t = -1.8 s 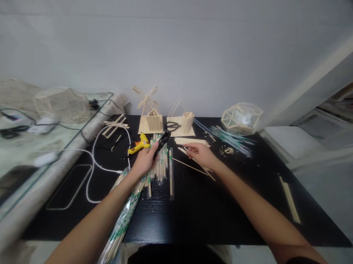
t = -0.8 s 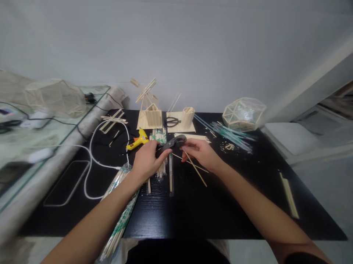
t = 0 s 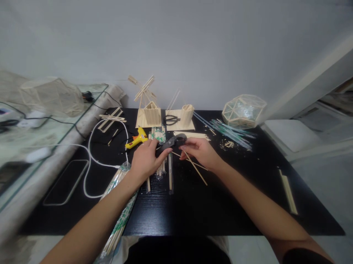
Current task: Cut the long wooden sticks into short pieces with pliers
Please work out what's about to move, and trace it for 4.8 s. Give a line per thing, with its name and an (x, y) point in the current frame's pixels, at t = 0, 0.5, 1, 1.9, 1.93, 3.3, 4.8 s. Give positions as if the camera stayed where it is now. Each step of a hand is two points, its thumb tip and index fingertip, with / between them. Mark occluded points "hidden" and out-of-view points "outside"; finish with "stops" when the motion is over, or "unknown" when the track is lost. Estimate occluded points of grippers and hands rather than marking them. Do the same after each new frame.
black cutting pliers: (172, 142) (172, 142) (172, 143) (162, 133) (162, 133) (163, 133) (157, 131)
long wooden stick: (195, 168) (195, 167) (195, 167) (201, 156) (203, 157) hidden hidden
left hand: (169, 149)/(159, 147) (169, 149)/(158, 151) (170, 149)/(159, 147) (156, 137)/(156, 153) (156, 137)/(156, 153) (157, 138)/(157, 152) (151, 134)/(156, 149)
right hand: (179, 147)/(178, 147) (179, 148)/(179, 147) (180, 147)/(178, 147) (188, 139)/(186, 134) (188, 140)/(186, 134) (189, 155)/(189, 147) (169, 143)/(165, 142)

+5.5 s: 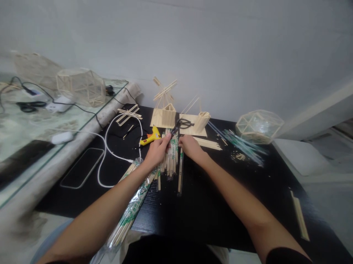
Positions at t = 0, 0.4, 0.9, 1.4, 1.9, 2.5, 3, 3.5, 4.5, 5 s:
black cutting pliers: (174, 131) (174, 130) (174, 131) (174, 130) (174, 129) (173, 129) (173, 130) (171, 129) (166, 129) (153, 126)
clear and green chopstick wrapper: (180, 171) (180, 171) (180, 171) (180, 171) (180, 171) (180, 171) (180, 171) (180, 171) (189, 162) (182, 153)
right hand: (179, 144)/(180, 146) (196, 136)/(195, 138) (264, 129)/(260, 126) (214, 131)/(212, 131) (183, 138)/(181, 139) (181, 138)/(179, 139) (248, 126)/(246, 124) (214, 142)/(213, 141) (181, 153)/(182, 152) (182, 160)/(186, 162)

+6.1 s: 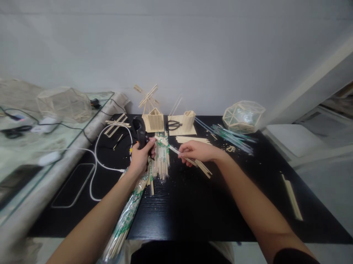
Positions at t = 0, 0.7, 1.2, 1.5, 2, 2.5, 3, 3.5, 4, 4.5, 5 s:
black cutting pliers: (140, 133) (128, 131) (140, 133) (154, 136) (161, 141) (161, 142) (163, 143) (169, 146) (169, 144) stops
clear and green chopstick wrapper: (176, 150) (217, 131) hidden hidden hidden hidden hidden hidden hidden hidden hidden
long wooden chopstick: hidden (164, 136) (173, 145) (178, 160) (185, 166) (186, 157) (187, 157) (192, 157) hidden hidden hidden
long wooden chopstick: hidden (164, 138) (174, 146) (178, 162) (185, 168) stops
left hand: (156, 139)/(155, 142) (145, 136)/(142, 139) (154, 140)/(151, 143) (161, 145)/(157, 153) (165, 148)/(161, 154) (164, 146)/(160, 149) (166, 148)/(162, 150) (170, 151)/(162, 152) (167, 151)/(163, 149) (167, 150)/(163, 150) (168, 149)/(160, 155)
right hand: (177, 158)/(181, 159) (221, 134)/(220, 138) unknown

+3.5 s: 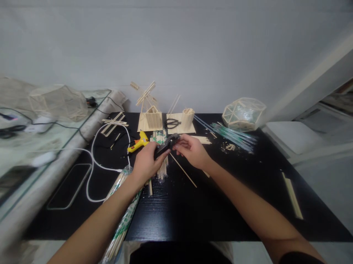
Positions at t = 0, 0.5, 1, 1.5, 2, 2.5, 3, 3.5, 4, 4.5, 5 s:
right hand: (173, 146)/(174, 144) (172, 145)/(176, 144) (172, 144)/(176, 145) (172, 143)/(176, 145) (172, 142)/(175, 145) (173, 142)/(174, 149) (175, 142)/(177, 152) (174, 142)/(176, 152) (174, 142)/(176, 153) (175, 142)/(175, 151) (174, 142)/(172, 148)

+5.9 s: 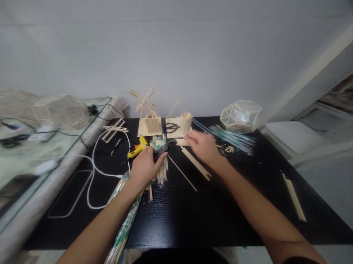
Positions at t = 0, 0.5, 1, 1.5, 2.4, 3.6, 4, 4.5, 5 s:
black cutting pliers: (164, 148) (165, 149) (158, 144) (144, 138) (138, 137) (164, 135) (179, 127) (176, 126) (173, 126)
long wooden chopstick: (199, 142) (201, 143) (203, 145) (176, 139) (171, 151) (177, 156) (183, 148) (180, 149) (178, 148)
trimmed wooden stick: hidden hidden hidden hidden (198, 162) (185, 154) (184, 149) (181, 150) (179, 150)
left hand: (166, 153)/(155, 156) (167, 154)/(158, 156) (163, 150)/(157, 160) (157, 146)/(155, 150) (152, 144)/(150, 148) (166, 146)/(163, 148) (178, 138)/(177, 139) stops
right hand: (187, 136)/(188, 138) (259, 111)/(249, 118) (210, 116)/(206, 119) (194, 133)/(193, 134) (193, 158)/(193, 158) (180, 149)/(180, 149) (179, 147)/(179, 146) (178, 151)/(179, 152) (176, 157)/(175, 158)

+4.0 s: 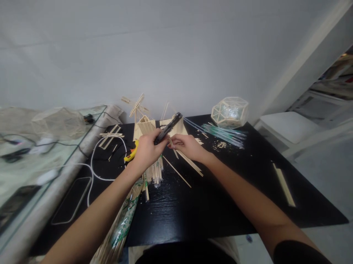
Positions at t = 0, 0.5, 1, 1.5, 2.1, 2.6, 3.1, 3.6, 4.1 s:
black cutting pliers: (168, 128) (166, 128) (163, 128) (163, 126) (161, 129) (158, 140) (162, 141) (162, 142) (159, 141)
long wooden chopstick: (173, 147) (171, 149) (170, 148) (170, 148) (170, 151) (170, 152) stops
left hand: (167, 138)/(167, 140) (170, 139)/(168, 139) (169, 139)/(167, 139) (169, 138)/(167, 139) (169, 141)/(167, 141) (158, 147)/(150, 138) (164, 150)/(154, 140) (159, 151)/(152, 144) (145, 149)/(146, 144)
right hand: (170, 147)/(170, 146) (171, 151)/(171, 152) (170, 157)/(169, 158) (170, 158)/(169, 159) (166, 148)/(166, 152) (165, 148)/(163, 150) stops

